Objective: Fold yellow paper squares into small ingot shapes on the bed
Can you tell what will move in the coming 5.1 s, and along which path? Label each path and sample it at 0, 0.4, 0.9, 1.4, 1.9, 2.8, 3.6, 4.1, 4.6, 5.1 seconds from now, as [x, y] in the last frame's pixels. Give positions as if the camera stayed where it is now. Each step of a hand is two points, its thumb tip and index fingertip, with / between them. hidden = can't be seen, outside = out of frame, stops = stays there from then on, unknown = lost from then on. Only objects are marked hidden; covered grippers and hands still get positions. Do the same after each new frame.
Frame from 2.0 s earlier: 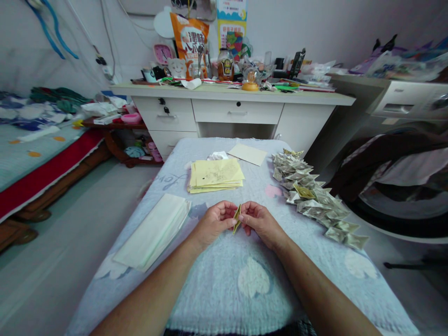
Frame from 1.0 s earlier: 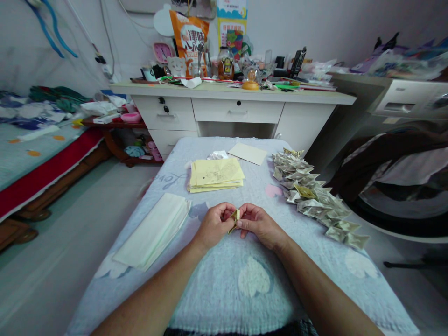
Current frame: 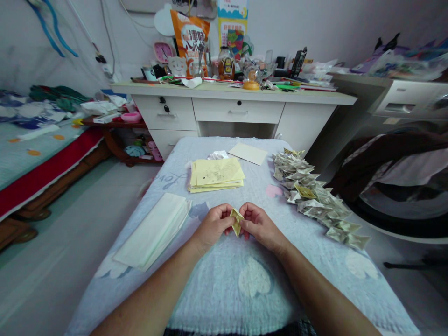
folded yellow paper ingot: [237, 221] [238, 222] [243, 216] [241, 218] [237, 217] [235, 207] [296, 182] [309, 179] [310, 186] [310, 186]
left hand: [237, 220]/[236, 220] [239, 220]/[235, 220] [240, 216]/[241, 219] [239, 217]/[239, 216] [236, 215]/[238, 215] [227, 202]/[232, 204] [232, 208]/[232, 203] [234, 210]/[234, 206] [235, 211]/[234, 208] [220, 200]/[219, 199]
right hand: [237, 222]/[242, 220] [236, 218]/[242, 220] [239, 214]/[245, 217] [237, 216]/[244, 217] [239, 216]/[243, 214] [249, 216]/[240, 215] [309, 188]/[303, 188] [324, 185]/[316, 183] [334, 187]/[323, 184] [238, 193]/[233, 185]

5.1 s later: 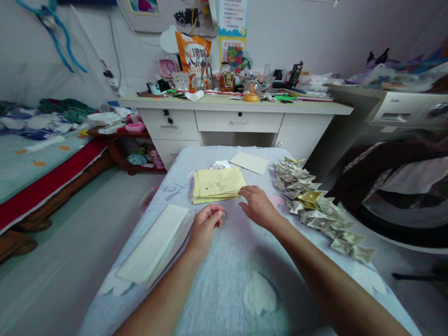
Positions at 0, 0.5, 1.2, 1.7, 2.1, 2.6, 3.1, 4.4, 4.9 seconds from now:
yellow paper sheet with dark specks: [219, 181] [218, 182] [227, 203] [247, 238] [248, 234] [246, 226] stops
left hand: [224, 212]/[223, 210] [220, 211]/[219, 209] [223, 214]/[207, 195] [232, 237]/[235, 237] [233, 245]/[237, 244] [234, 234]/[230, 205] [233, 233]/[237, 227] [230, 228]/[232, 221] [231, 229]/[233, 223]
right hand: [241, 204]/[236, 196] [218, 194]/[218, 190] [246, 205]/[240, 204] [260, 241]/[256, 235] [259, 247]/[255, 239] [261, 232]/[262, 213] [264, 230]/[263, 218] [263, 228]/[262, 226] [264, 229]/[261, 227]

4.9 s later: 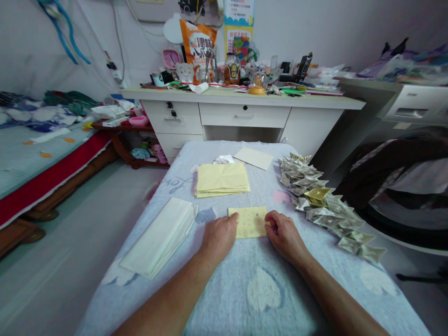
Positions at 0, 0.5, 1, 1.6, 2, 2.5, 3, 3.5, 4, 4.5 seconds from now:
left hand: [234, 224]/[237, 218] [234, 224]/[236, 217] [233, 223]/[235, 216] [237, 229]/[238, 216] [238, 235]/[237, 216] [232, 237]/[237, 215] [230, 238]/[236, 215] stops
right hand: [268, 225]/[266, 223] [267, 226]/[266, 223] [268, 225]/[266, 224] [267, 227]/[257, 223] [255, 231]/[256, 226] [238, 233]/[251, 221] [261, 234]/[266, 209] [272, 234]/[269, 210] [276, 235]/[267, 213] [277, 234]/[267, 215]

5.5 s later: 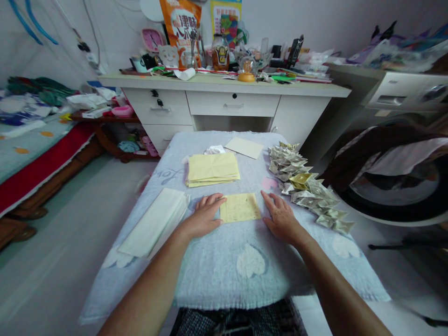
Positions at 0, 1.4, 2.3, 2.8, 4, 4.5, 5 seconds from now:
left hand: [219, 221]/[227, 200] [227, 213]/[224, 195] [230, 215]/[226, 185] [232, 204]/[231, 194] [223, 207]/[230, 205] [226, 211]/[232, 210] [221, 204]/[233, 199]
right hand: [266, 217]/[262, 193] [242, 213]/[243, 191] [247, 203]/[250, 203] [247, 195]/[250, 193] [247, 206]/[243, 202] [245, 209]/[241, 207] [243, 216]/[239, 202]

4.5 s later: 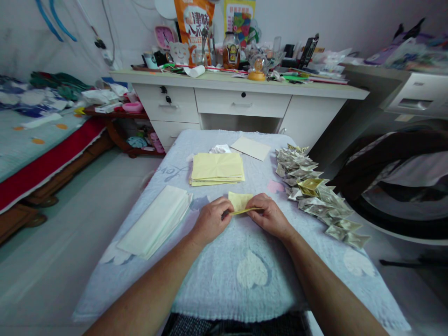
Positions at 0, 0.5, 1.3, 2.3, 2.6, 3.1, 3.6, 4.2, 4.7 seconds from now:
left hand: [229, 214]/[235, 213] [224, 206]/[236, 201] [226, 201]/[226, 198] [220, 197]/[225, 189] [232, 207]/[230, 210] [231, 204]/[221, 183] [228, 204]/[230, 195] [228, 216]/[232, 209] [232, 219]/[232, 220]
right hand: [249, 213]/[244, 211] [246, 220]/[243, 205] [244, 228]/[242, 221] [252, 204]/[252, 206] [255, 201]/[257, 196] [250, 205]/[252, 191] [242, 225]/[240, 203] [245, 223]/[244, 227] [247, 215]/[250, 222]

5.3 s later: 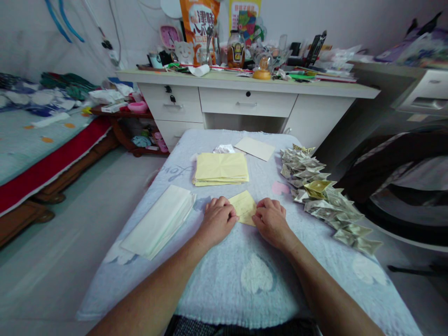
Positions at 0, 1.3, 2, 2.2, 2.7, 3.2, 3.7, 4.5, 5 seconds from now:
left hand: [237, 218]/[234, 219] [236, 218]/[234, 218] [237, 224]/[234, 219] [236, 220]/[234, 219] [237, 218]/[234, 219] [237, 217]/[235, 218] [237, 218]/[244, 214] [236, 218]/[241, 212] [234, 217]/[241, 218]
right hand: [253, 216]/[256, 222] [254, 220]/[259, 223] [253, 225]/[257, 228] [254, 221]/[259, 227] [254, 220]/[260, 226] [254, 218]/[259, 225] [255, 220]/[258, 218] [244, 220]/[254, 214] [243, 218]/[253, 215]

